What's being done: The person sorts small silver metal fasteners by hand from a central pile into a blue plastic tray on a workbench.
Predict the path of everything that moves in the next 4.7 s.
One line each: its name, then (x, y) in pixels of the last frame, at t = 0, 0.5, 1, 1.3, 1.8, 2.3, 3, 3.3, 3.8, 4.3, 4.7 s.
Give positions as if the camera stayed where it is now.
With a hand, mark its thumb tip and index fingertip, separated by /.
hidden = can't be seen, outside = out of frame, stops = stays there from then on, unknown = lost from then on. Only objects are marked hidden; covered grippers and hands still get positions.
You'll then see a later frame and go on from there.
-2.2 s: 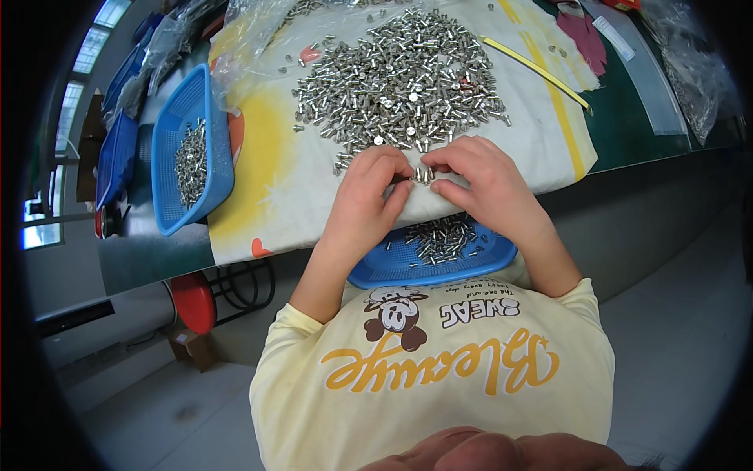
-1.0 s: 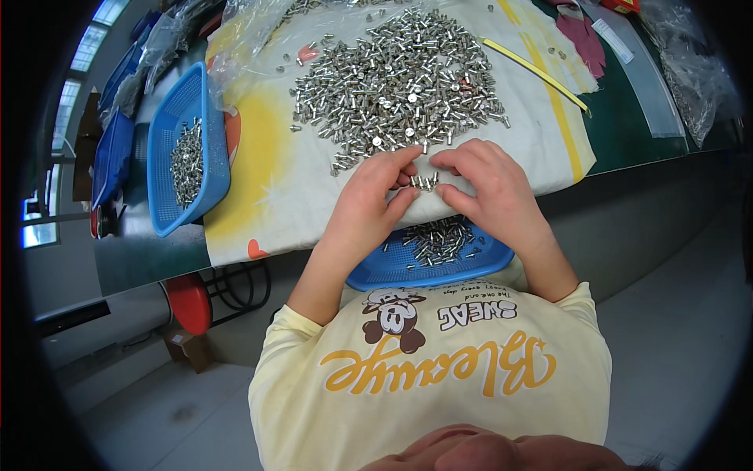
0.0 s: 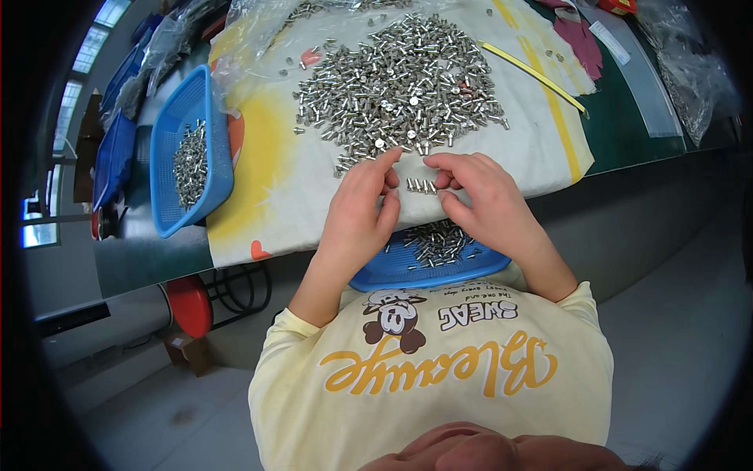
small bunch of silver fasteners: (421, 185) (406, 187) (410, 188) (412, 189) (412, 186) (418, 187) (418, 185) (416, 183) (417, 190) hidden hidden
left hand: (390, 196)/(397, 153) (387, 193)/(392, 154) (399, 195)/(397, 153) (403, 203)/(402, 162) (405, 198)/(400, 153) (410, 196)/(410, 149) (405, 196)/(402, 146) (406, 190)/(397, 141) (410, 200)/(405, 150) (395, 180)/(382, 128) (408, 189)/(405, 138)
right hand: (449, 195)/(430, 162) (429, 199)/(412, 166) (423, 198)/(419, 161) (423, 200)/(414, 178) (429, 194)/(425, 177) (429, 198)/(426, 182) (431, 197)/(429, 177) (430, 194)/(429, 169) (429, 199)/(428, 177) (430, 179)/(430, 143) (431, 179)/(429, 162)

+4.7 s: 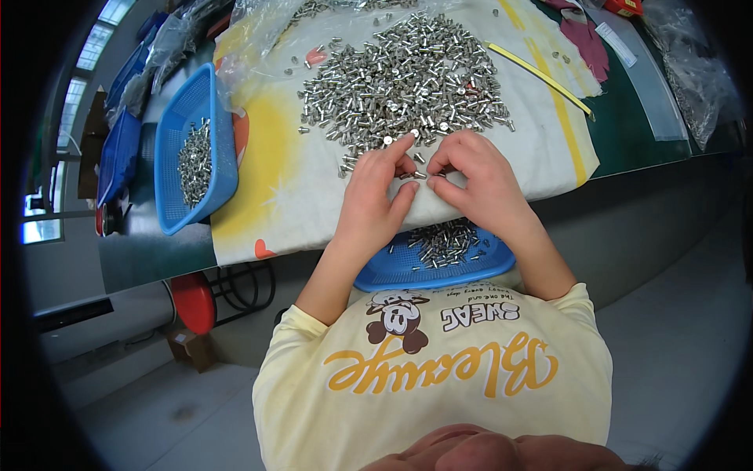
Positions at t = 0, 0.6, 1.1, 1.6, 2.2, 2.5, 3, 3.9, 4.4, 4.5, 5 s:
small bunch of silver fasteners: (421, 174) (422, 177) (421, 179) (427, 179) (426, 178) (427, 178) (426, 178) (411, 182) (419, 179) (419, 181) (427, 201)
left hand: (412, 190)/(410, 139) (417, 189)/(419, 144) (401, 186)/(404, 143) (413, 191)/(415, 141) (417, 190)/(418, 143) (417, 191)/(420, 142) (404, 188)/(400, 141) (394, 189)/(394, 147) (411, 183)/(392, 131) (411, 186)/(393, 132) (420, 211)/(424, 163)
right hand: (436, 181)/(434, 163) (440, 188)/(431, 167) (438, 188)/(437, 174) (447, 190)/(449, 174) (447, 186)/(445, 173) (448, 183)/(438, 166) (453, 184)/(455, 168) (433, 194)/(439, 183) (435, 184)/(450, 180) (435, 187)/(450, 183) (437, 208)/(442, 193)

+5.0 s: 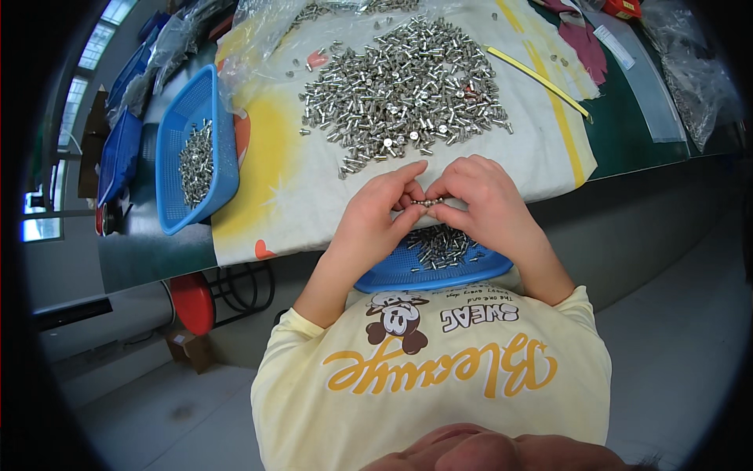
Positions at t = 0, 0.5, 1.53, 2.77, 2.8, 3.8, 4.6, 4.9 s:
small bunch of silver fasteners: hidden (414, 143) (417, 177) (418, 179) (417, 179) (417, 180) (404, 182) (409, 182)
left hand: (418, 213)/(422, 165) (405, 165)/(407, 120) (406, 186)/(406, 145) (406, 191)/(405, 149) (406, 192)/(405, 149) (383, 188)/(379, 132) (383, 180)/(365, 130) (396, 183)/(374, 131)
right hand: (435, 210)/(441, 195) (424, 166)/(426, 132) (439, 185)/(437, 168) (439, 189)/(445, 177) (439, 189)/(445, 177) (452, 181)/(452, 174) (423, 194)/(432, 183) (423, 189)/(438, 185)

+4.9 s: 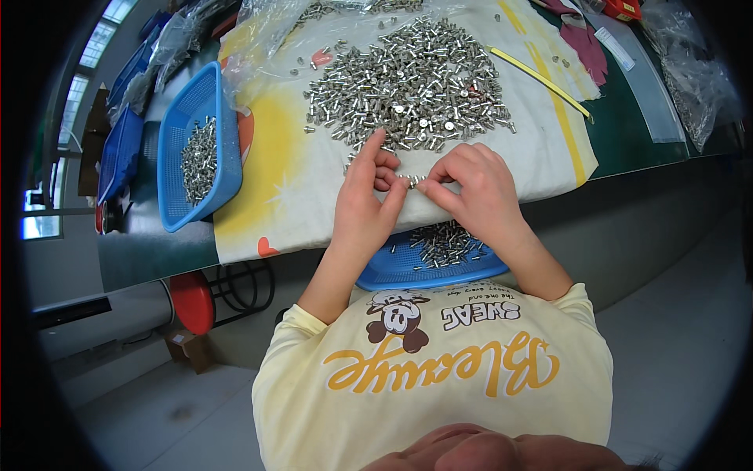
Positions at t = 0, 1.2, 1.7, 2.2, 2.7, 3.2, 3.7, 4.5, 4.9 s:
small bunch of silver fasteners: hidden (414, 158) (419, 169) (417, 169) (418, 170) (418, 174) (421, 177) (405, 181) (414, 182)
left hand: (400, 181)/(378, 129) (408, 172)/(408, 127) (405, 180)/(407, 137) (392, 174)/(402, 137) (410, 179)/(408, 138) (410, 187)/(407, 141) (411, 187)/(412, 144) (382, 193)/(382, 146) (392, 194)/(394, 149)
right hand: (427, 186)/(442, 183) (425, 170)/(425, 150) (433, 177)/(436, 161) (439, 180)/(441, 160) (429, 178)/(427, 161) (443, 184)/(442, 171) (443, 185)/(437, 172) (428, 198)/(418, 175) (434, 195)/(426, 171)

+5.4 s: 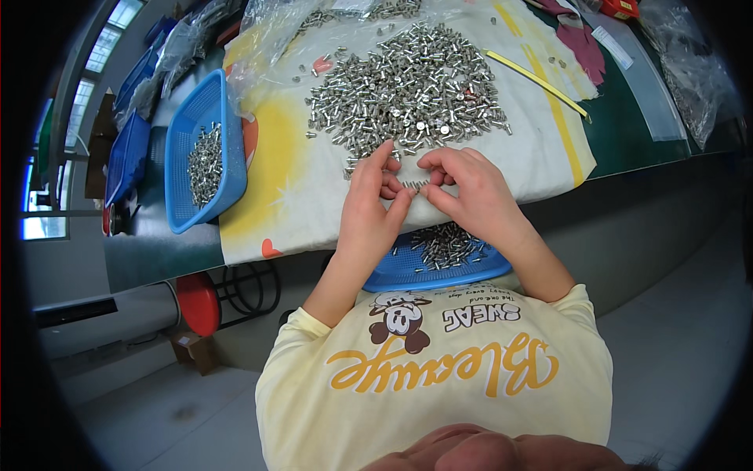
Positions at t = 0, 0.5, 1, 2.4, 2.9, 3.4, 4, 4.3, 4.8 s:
small bunch of silver fasteners: hidden hidden (410, 147) (409, 181) (410, 182) (410, 181) (405, 185) (398, 189) (405, 187)
left hand: (408, 193)/(388, 142) (413, 206)/(411, 153) (404, 174)/(393, 125) (399, 192)/(397, 150) (395, 197)/(384, 154) (399, 192)/(393, 144) (386, 196)/(380, 148) (375, 197)/(373, 151) (385, 199)/(384, 154)
right hand: (428, 191)/(427, 168) (433, 203)/(432, 188) (430, 165)/(430, 139) (426, 190)/(420, 173) (427, 191)/(420, 170) unknown

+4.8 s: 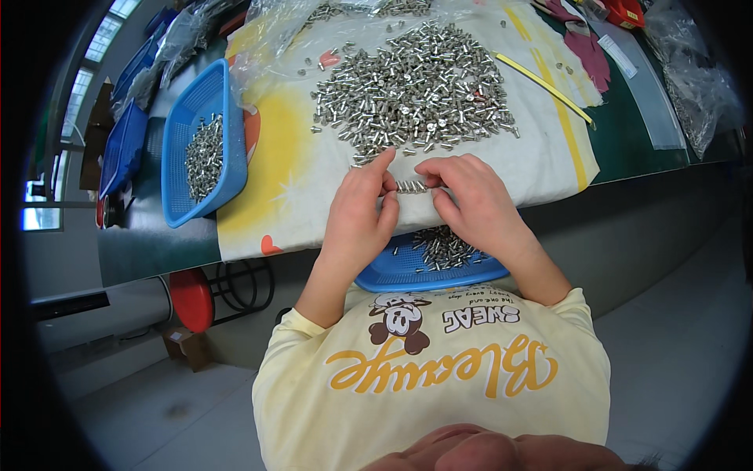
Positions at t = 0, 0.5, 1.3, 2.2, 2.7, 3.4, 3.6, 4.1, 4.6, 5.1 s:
blue perforated plastic tray: (437, 254) (437, 254) (437, 254) (439, 240) (565, 246) (663, 135) outside (136, 89) (73, 157) outside
left hand: (390, 198)/(391, 152) (406, 190)/(400, 143) (416, 201)/(401, 150) (372, 255)/(353, 236) (506, 253)/(497, 232) (529, 81)/(548, 91) (425, 69)/(430, 55) (416, 75)/(414, 72) (409, 68)/(410, 60) (402, 72)/(394, 56)
right hand: (438, 193)/(424, 170) (441, 167)/(431, 150) (434, 195)/(430, 173) (504, 220)/(505, 212) (620, 258)/(612, 242) (732, 241)/(718, 207) unknown

